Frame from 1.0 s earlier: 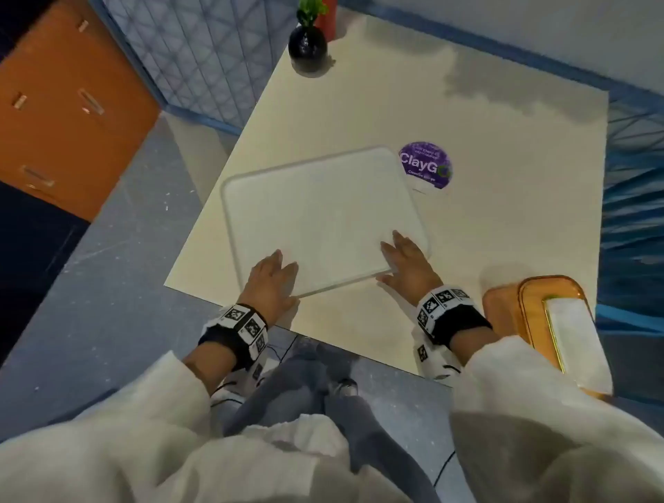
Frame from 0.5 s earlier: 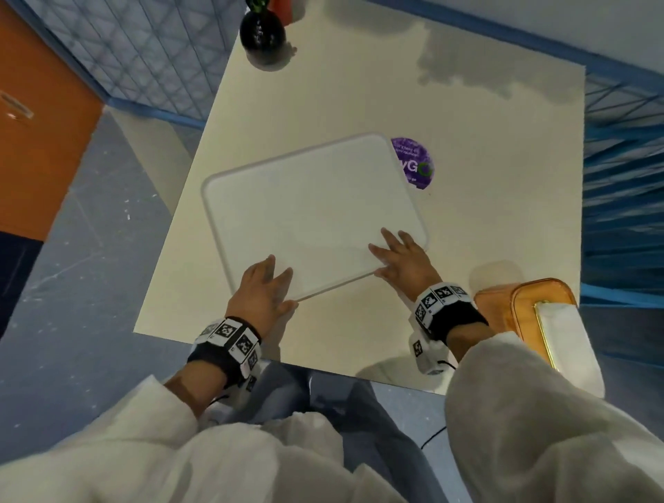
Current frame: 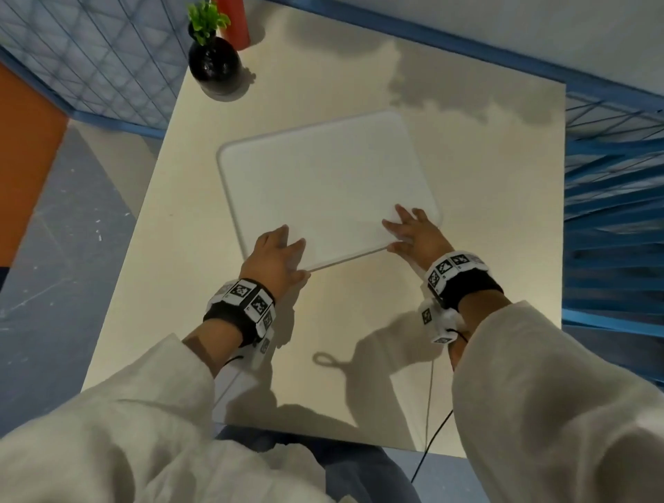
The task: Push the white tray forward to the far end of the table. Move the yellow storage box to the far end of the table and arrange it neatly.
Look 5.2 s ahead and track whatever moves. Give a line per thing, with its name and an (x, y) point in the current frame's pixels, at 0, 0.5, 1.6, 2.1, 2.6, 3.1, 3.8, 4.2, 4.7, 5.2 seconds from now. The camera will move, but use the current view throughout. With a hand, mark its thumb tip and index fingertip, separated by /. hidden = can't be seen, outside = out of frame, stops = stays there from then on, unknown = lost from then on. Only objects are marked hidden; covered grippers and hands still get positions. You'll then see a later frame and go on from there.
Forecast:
white rectangular tray: (327, 190) (365, 134) (383, 93) stops
yellow storage box with white tissue: (501, 383) (501, 383) (501, 383) (501, 383) (501, 383) (501, 383) (550, 314) (585, 179) (548, 133) (546, 112)
left hand: (307, 270)/(301, 238) (340, 204)/(336, 177) (326, 146)/(332, 120) (326, 145)/(333, 118) (373, 227)/(382, 217) (490, 358)/(479, 331) (541, 268)/(521, 266) (574, 139)/(545, 142) (524, 105)/(500, 116) (529, 87)/(499, 97)
right hand: (389, 246)/(386, 221) (418, 194)/(415, 172) (407, 159)/(411, 142) (404, 159)/(410, 142) (478, 213)/(478, 204) (598, 417)/(607, 406) (615, 336)/(597, 338) (643, 189)/(637, 185) (614, 126)/(607, 123) (609, 102)/(601, 99)

